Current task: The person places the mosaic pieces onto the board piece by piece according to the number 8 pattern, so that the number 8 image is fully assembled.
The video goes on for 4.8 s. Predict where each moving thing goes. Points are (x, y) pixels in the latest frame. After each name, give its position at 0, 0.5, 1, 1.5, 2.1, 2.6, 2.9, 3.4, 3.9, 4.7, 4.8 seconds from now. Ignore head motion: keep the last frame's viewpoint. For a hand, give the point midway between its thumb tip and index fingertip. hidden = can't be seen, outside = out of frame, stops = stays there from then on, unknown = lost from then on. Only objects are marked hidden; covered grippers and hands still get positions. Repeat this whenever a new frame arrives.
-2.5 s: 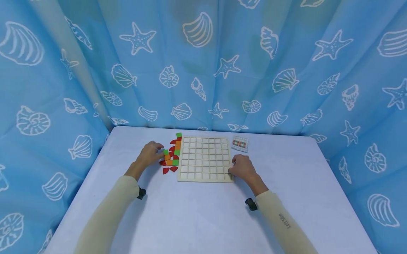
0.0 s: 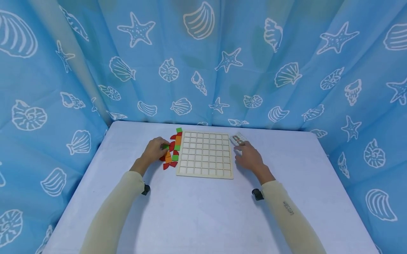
left hand: (174, 148) (174, 148) (173, 148) (174, 148) (173, 148) (173, 148) (173, 148) (181, 144) stops
right hand: (239, 149) (250, 138) (254, 141) (251, 146) (235, 154) (233, 162) (235, 162) (234, 159) stops

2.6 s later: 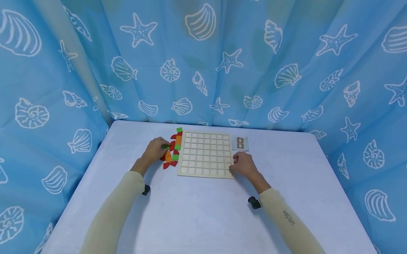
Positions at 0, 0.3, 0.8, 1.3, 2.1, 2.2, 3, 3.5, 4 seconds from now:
orange square tile: (178, 142) (178, 142) (178, 142) (178, 143) (176, 142) (176, 142) (186, 139) (205, 140) (207, 138)
left hand: (174, 148) (174, 148) (182, 144) (185, 143) (183, 144) (183, 144) (194, 140) (211, 139) (214, 139)

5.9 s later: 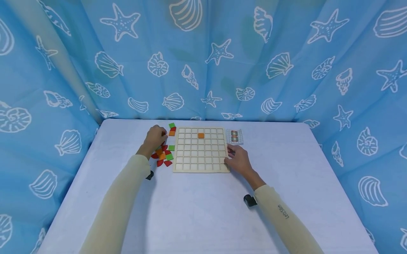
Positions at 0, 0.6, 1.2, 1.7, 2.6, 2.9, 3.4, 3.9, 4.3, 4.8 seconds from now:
red quarter-circle tile: (163, 134) (163, 134) (181, 133) (196, 134) stops
green square tile: (172, 125) (172, 125) (172, 125) (172, 125) (172, 125) (172, 125) (171, 127) (170, 130) (167, 131) (165, 131)
left hand: (172, 136) (172, 136) (188, 133) (202, 135) (200, 134) (192, 128) (181, 126) (176, 133) (174, 132) (173, 133)

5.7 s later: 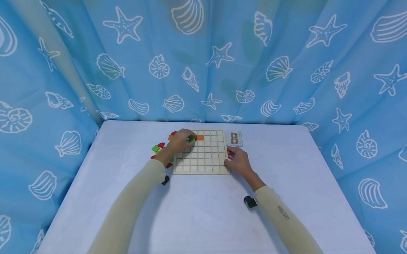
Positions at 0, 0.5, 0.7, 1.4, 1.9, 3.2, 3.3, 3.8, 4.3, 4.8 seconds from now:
left hand: (199, 139) (201, 141) (201, 141) (186, 137) (172, 149) stops

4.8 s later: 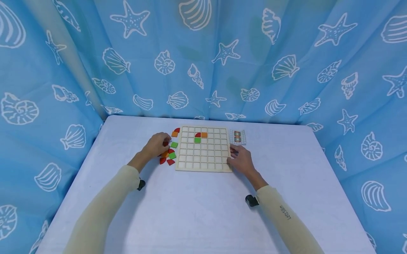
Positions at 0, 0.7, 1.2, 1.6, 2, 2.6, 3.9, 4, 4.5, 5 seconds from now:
red quarter-circle tile: (165, 143) (164, 144) (166, 143) (184, 143) (194, 145) (200, 146) stops
left hand: (176, 143) (174, 144) (176, 144) (191, 144) (202, 146) stops

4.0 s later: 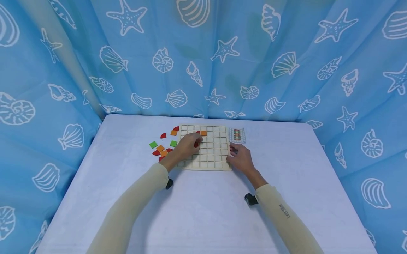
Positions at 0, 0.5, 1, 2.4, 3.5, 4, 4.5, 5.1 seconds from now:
orange square tile: (174, 133) (174, 133) (174, 133) hidden (171, 132) (171, 134) (185, 137) (201, 144)
left hand: (205, 144) (203, 144) (204, 144) (181, 133) (177, 134) (179, 135) (191, 137) (206, 145)

